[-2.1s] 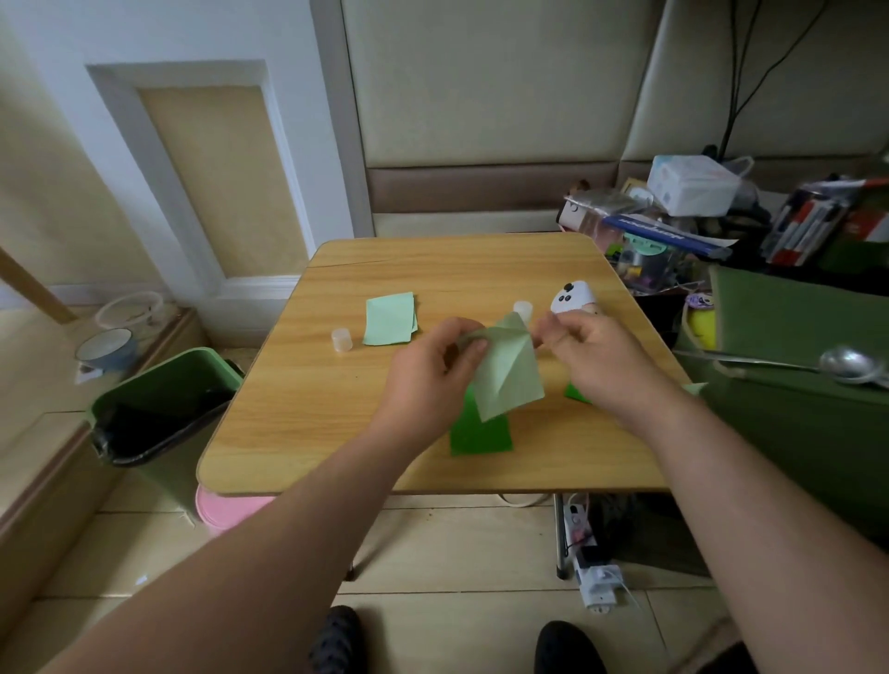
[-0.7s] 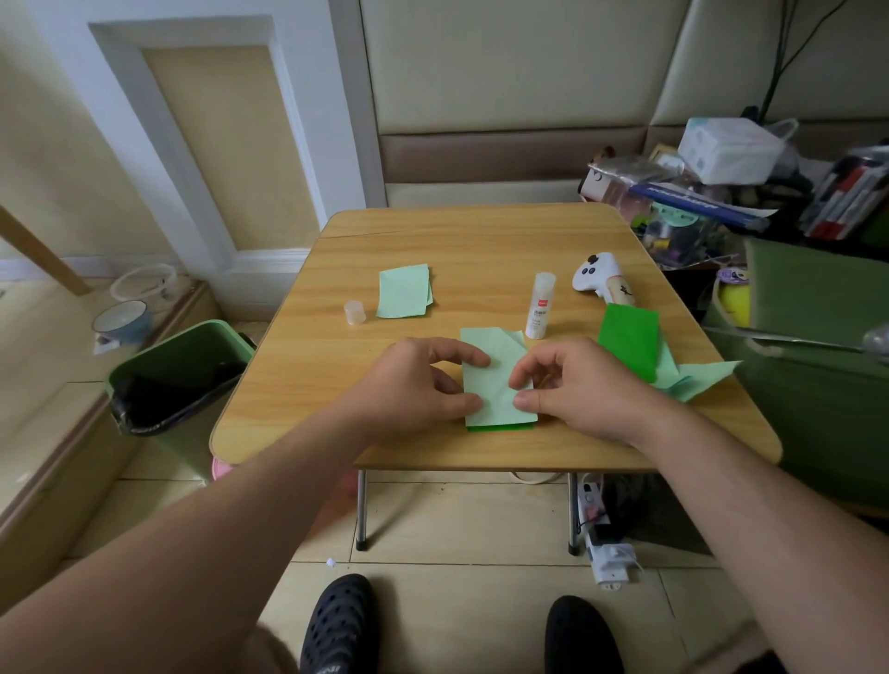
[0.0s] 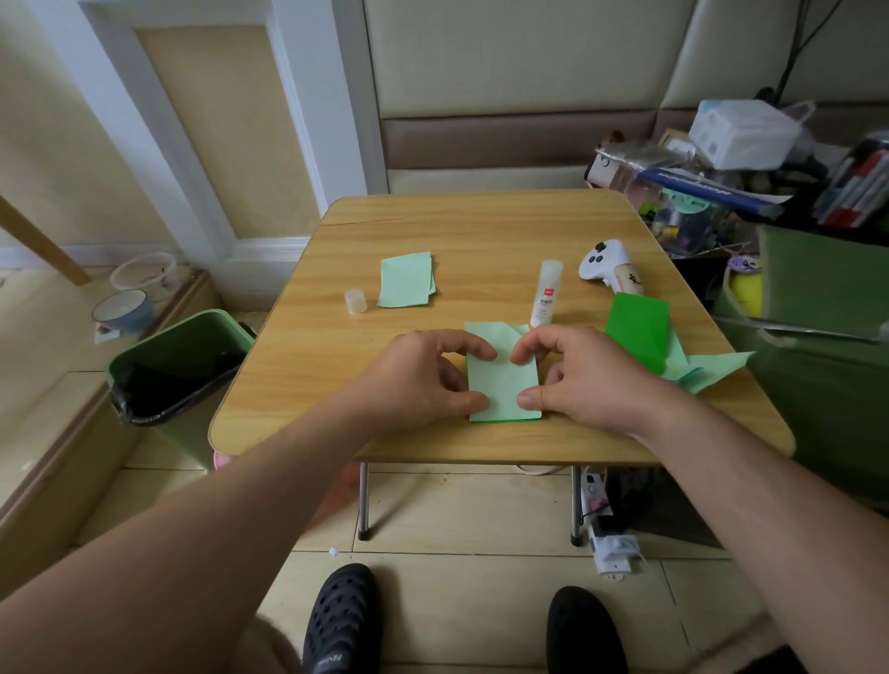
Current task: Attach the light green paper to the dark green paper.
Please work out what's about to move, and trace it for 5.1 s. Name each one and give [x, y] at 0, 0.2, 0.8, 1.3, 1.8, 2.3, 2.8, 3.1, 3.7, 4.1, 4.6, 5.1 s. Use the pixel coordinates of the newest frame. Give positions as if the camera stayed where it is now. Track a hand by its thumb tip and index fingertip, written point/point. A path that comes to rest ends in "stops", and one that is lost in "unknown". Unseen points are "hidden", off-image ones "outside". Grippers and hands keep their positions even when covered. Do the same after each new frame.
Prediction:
left hand: [488, 404]/[493, 357] [487, 407]/[493, 359] [487, 409]/[496, 361] [493, 410]/[497, 359] [492, 412]/[498, 358] [495, 412]/[499, 360] [486, 414]/[497, 365] [496, 413]/[501, 372] [483, 408]/[483, 372] [495, 398]/[494, 345] [487, 396]/[490, 325] [479, 392]/[482, 311]
right hand: [518, 402]/[513, 366] [517, 404]/[513, 364] [516, 411]/[516, 370] [517, 411]/[516, 371] [517, 412]/[514, 372] [493, 410]/[509, 376] [519, 418]/[522, 383] [512, 405]/[523, 380] [523, 409]/[526, 390] [498, 397]/[506, 386] [500, 393]/[500, 326] [518, 391]/[503, 322]

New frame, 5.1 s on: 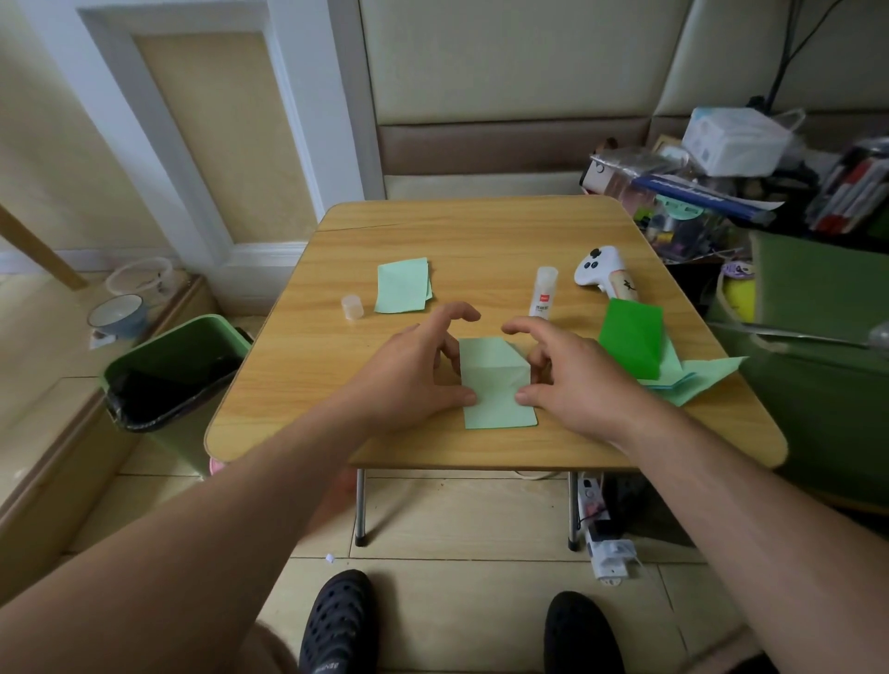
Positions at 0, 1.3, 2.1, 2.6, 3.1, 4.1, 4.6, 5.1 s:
left hand: [475, 398]/[478, 317] [467, 380]/[461, 368] [481, 375]/[481, 357] [475, 364]/[476, 353] [465, 355]/[468, 347] [475, 340]/[478, 336] [458, 337]/[460, 338] [479, 381]/[472, 375]
right hand: [514, 397]/[499, 328] [507, 384]/[526, 379] [485, 376]/[498, 365] [500, 366]/[510, 360] [504, 352]/[512, 355] [485, 339]/[491, 342] [514, 336]/[516, 339] [510, 366]/[523, 362]

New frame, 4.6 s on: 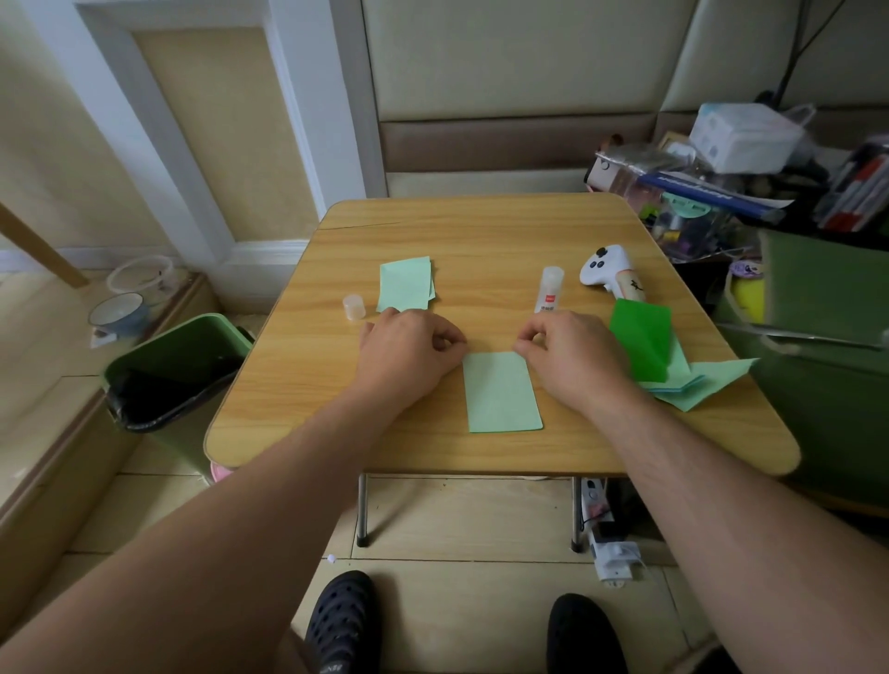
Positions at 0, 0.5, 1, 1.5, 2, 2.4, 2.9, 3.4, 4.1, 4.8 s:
light green paper sheet: [501, 392] [503, 392] [502, 392] [504, 392] [500, 392] [500, 391] [502, 391] [501, 392] [501, 384] [457, 307]
left hand: [462, 338]/[463, 339] [483, 384]/[476, 377] [474, 424]/[467, 420] [490, 395]/[478, 394] [497, 434]/[478, 404] [456, 352]/[463, 343] [454, 354]/[465, 351] [454, 353]/[465, 341] [487, 375]/[481, 366] [433, 306]/[431, 302]
right hand: [518, 337]/[520, 340] [514, 368]/[528, 364] [528, 421]/[537, 407] [519, 397]/[541, 394] [507, 427]/[529, 413] [531, 350]/[526, 351] [538, 351]/[518, 348] [510, 345]/[509, 354] [524, 339]/[520, 322] [493, 337]/[491, 326]

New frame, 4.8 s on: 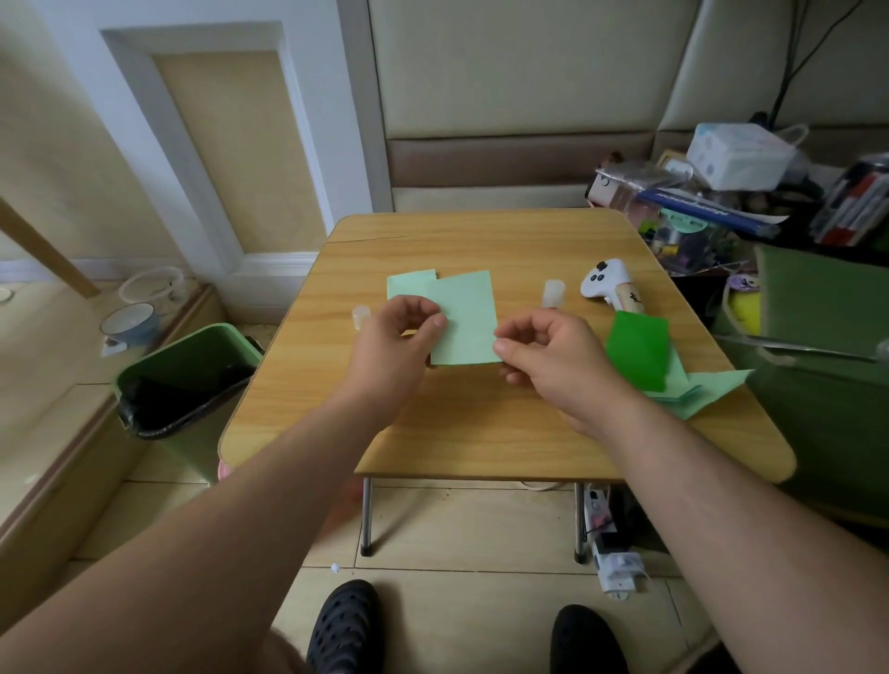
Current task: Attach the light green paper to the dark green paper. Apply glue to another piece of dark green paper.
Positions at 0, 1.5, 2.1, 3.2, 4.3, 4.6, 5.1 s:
light green paper sheet: [463, 318] [425, 275] [424, 265] [408, 292] stops
left hand: [439, 317]/[437, 313] [407, 307]/[406, 274] [425, 293]/[380, 258] [401, 327]/[393, 307] [413, 338]/[421, 327] [481, 357]/[492, 344] [558, 399]/[577, 384]
right hand: [497, 347]/[495, 336] [454, 303]/[452, 298] [452, 294]/[451, 287] [439, 338]/[430, 305] [456, 340]/[441, 327] [514, 344]/[492, 343] [646, 333]/[662, 317]

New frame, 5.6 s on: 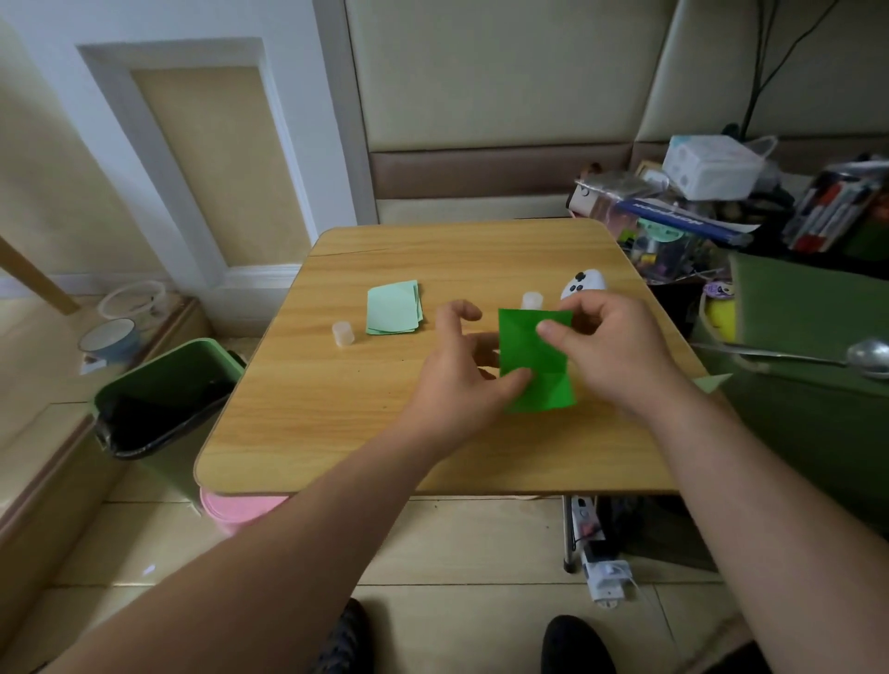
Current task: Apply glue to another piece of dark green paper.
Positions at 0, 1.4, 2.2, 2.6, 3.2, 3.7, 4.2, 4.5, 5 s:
dark green paper sheet: [536, 360] [469, 413] stops
white glue stick: [532, 302] [532, 302] [454, 335] [441, 332] [444, 329] [510, 338] [500, 332] [483, 341] [459, 347]
left hand: [526, 373]/[489, 320] [476, 432]/[468, 391] [431, 313]/[446, 322] [427, 312]/[438, 320] [425, 314]/[441, 318] [442, 388]/[428, 373] [449, 406]/[422, 376] [445, 390]/[409, 369] [448, 397]/[408, 370]
right hand: [539, 325]/[545, 321] [520, 361]/[524, 365] [437, 352]/[470, 342] [439, 369]/[459, 345] [460, 334]/[440, 343] [519, 297]/[509, 321] [482, 329]/[484, 323] [456, 330]/[464, 333] [440, 348]/[457, 354]

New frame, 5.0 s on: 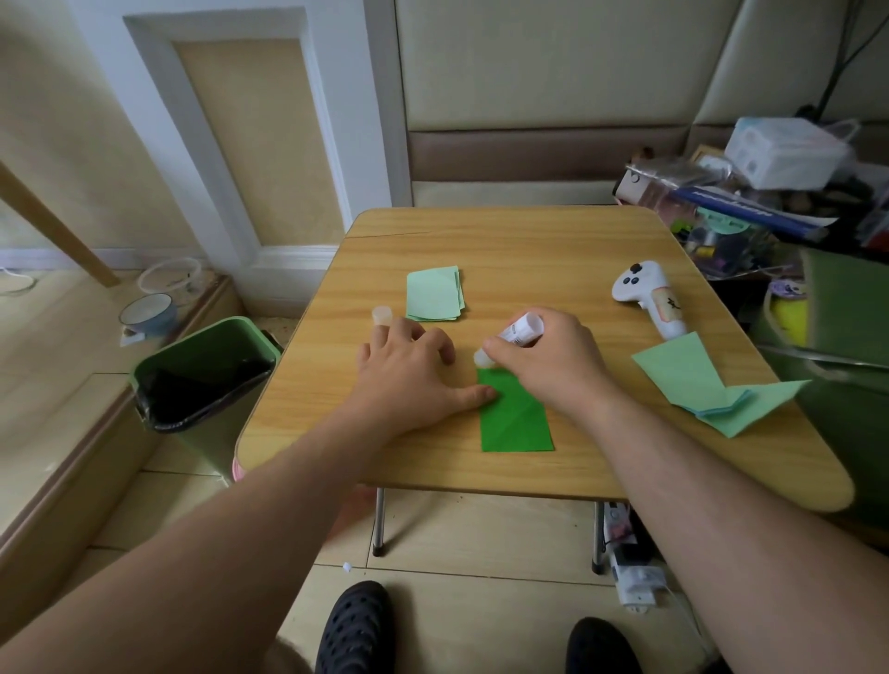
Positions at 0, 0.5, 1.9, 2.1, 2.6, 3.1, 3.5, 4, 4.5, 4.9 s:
white glue stick: [510, 339] [512, 343] [505, 340] [538, 339] [509, 340] [548, 342] [503, 346] [549, 337] [502, 343] [501, 336]
left hand: [493, 391]/[450, 360] [494, 390]/[451, 360] [493, 391]/[450, 361] [492, 391]/[450, 359] [492, 393]/[452, 360] [493, 394]/[452, 359] [493, 395]/[451, 361] [494, 400]/[454, 361] [486, 411]/[451, 362] [486, 410]/[450, 363]
right hand: [487, 339]/[505, 346] [488, 346]/[504, 350] [486, 339]/[502, 350] [523, 343]/[535, 352] [487, 339]/[504, 351] [535, 347]/[553, 353] [477, 342]/[501, 354] [536, 342]/[548, 351] [477, 334]/[505, 351] [480, 326]/[502, 345]

